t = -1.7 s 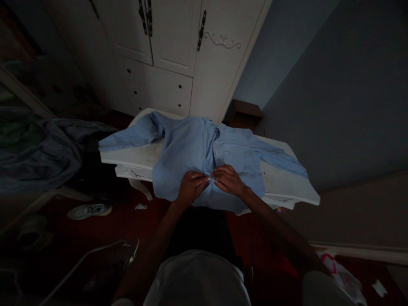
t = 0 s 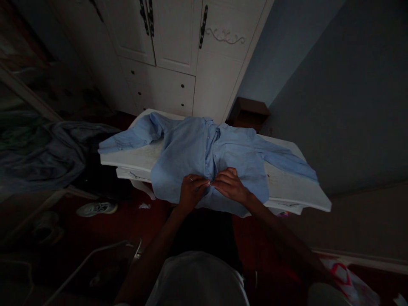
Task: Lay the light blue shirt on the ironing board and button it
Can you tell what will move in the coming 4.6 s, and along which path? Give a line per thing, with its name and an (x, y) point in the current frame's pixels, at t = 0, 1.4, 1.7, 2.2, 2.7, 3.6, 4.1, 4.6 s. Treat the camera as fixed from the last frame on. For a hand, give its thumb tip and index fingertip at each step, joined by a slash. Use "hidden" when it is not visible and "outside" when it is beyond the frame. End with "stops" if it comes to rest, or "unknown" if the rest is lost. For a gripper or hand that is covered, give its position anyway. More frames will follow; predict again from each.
left hand: (209, 184)/(210, 182) (206, 184)/(210, 180) (205, 185)/(210, 181) (204, 183)/(209, 181) (203, 188)/(208, 184) stops
right hand: (214, 186)/(211, 186) (213, 182)/(209, 182) (213, 181)/(210, 183) (212, 181)/(210, 182) (215, 183)/(213, 177) (210, 187)/(209, 191) stops

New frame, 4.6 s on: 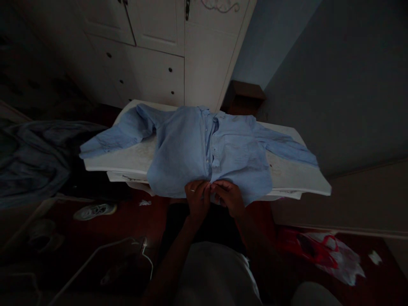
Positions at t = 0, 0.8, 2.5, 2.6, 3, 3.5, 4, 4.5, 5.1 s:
light blue shirt: (210, 152) (212, 151) (211, 154) (212, 156) (212, 163) (213, 164) (212, 162) (211, 161) (213, 155)
right hand: (211, 185)/(210, 187) (213, 184)/(211, 188) (256, 201)/(258, 200) (257, 199)/(259, 204) (271, 200)/(273, 201) (262, 205)/(261, 207) (260, 209)/(256, 207) (259, 207)/(259, 203) (228, 161)/(219, 155)

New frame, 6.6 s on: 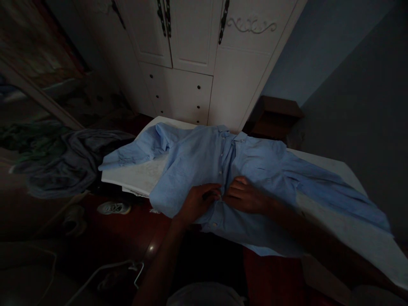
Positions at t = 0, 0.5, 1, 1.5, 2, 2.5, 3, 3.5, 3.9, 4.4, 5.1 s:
light blue shirt: (223, 180) (224, 177) (223, 178) (224, 180) (222, 184) (224, 188) stops
left hand: (218, 196)/(223, 187) (215, 193)/(223, 189) (219, 194)/(224, 192) (220, 204)/(222, 191) (216, 199)/(220, 189) (216, 197)/(219, 192) (217, 198)/(218, 192) (220, 199)/(220, 193) (221, 199)/(220, 191) (220, 200)/(219, 191) (222, 202)/(219, 195)

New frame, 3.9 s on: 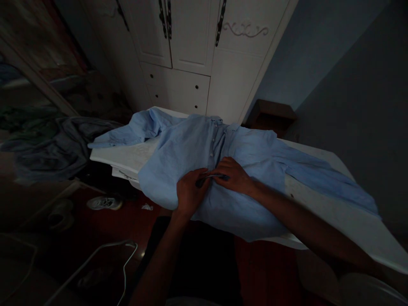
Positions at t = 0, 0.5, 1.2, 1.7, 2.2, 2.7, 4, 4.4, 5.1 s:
left hand: (209, 178)/(208, 170) (208, 179)/(207, 169) (209, 179)/(206, 173) (209, 181)/(204, 179) (208, 180)/(202, 180) (207, 177)/(200, 176) (210, 171)/(210, 177) (203, 174)/(210, 175) (196, 185)/(194, 166)
right hand: (213, 176)/(210, 176) (213, 178)/(209, 176) (214, 177)/(212, 176) (215, 177)/(213, 177) (214, 177)/(209, 177) (218, 182)/(215, 184) (212, 179)/(213, 180) (210, 177)/(212, 180) (245, 199)/(250, 177)

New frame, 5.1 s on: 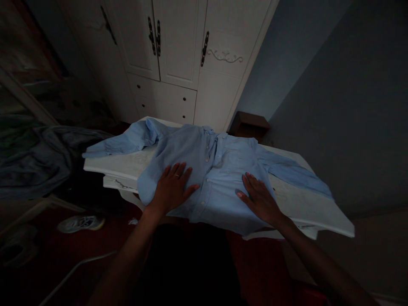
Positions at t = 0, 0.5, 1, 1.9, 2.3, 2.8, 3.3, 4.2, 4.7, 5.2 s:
light blue shirt: (209, 174) (208, 175) (208, 174) (208, 168) (210, 167) (210, 165) stops
left hand: (197, 187)/(193, 170) (200, 183)/(192, 169) (206, 195)/(190, 167) (203, 164)/(208, 159) (206, 159)/(207, 158) (209, 157)/(209, 158) (210, 157)/(209, 157) (207, 164)/(208, 165) (210, 161)/(210, 162) (211, 161)/(211, 162)
right hand: (238, 195)/(241, 176) (240, 195)/(241, 177) (245, 176)/(242, 166) (222, 157)/(212, 155) (220, 156)/(211, 157) (220, 157)/(212, 158) (221, 151)/(218, 154) (212, 163)/(211, 165) (214, 161)/(214, 163) (215, 163)/(213, 164)

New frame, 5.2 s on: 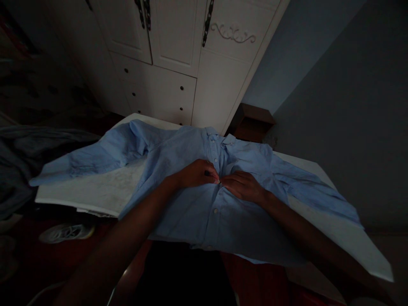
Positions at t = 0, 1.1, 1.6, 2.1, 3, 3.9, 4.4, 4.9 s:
left hand: (219, 182)/(219, 183) (216, 185)/(221, 186) (219, 193)/(222, 187) (217, 187)/(222, 185) (215, 183)/(222, 183) (218, 183)/(221, 187) (220, 189)/(225, 188) (218, 186)/(221, 187)

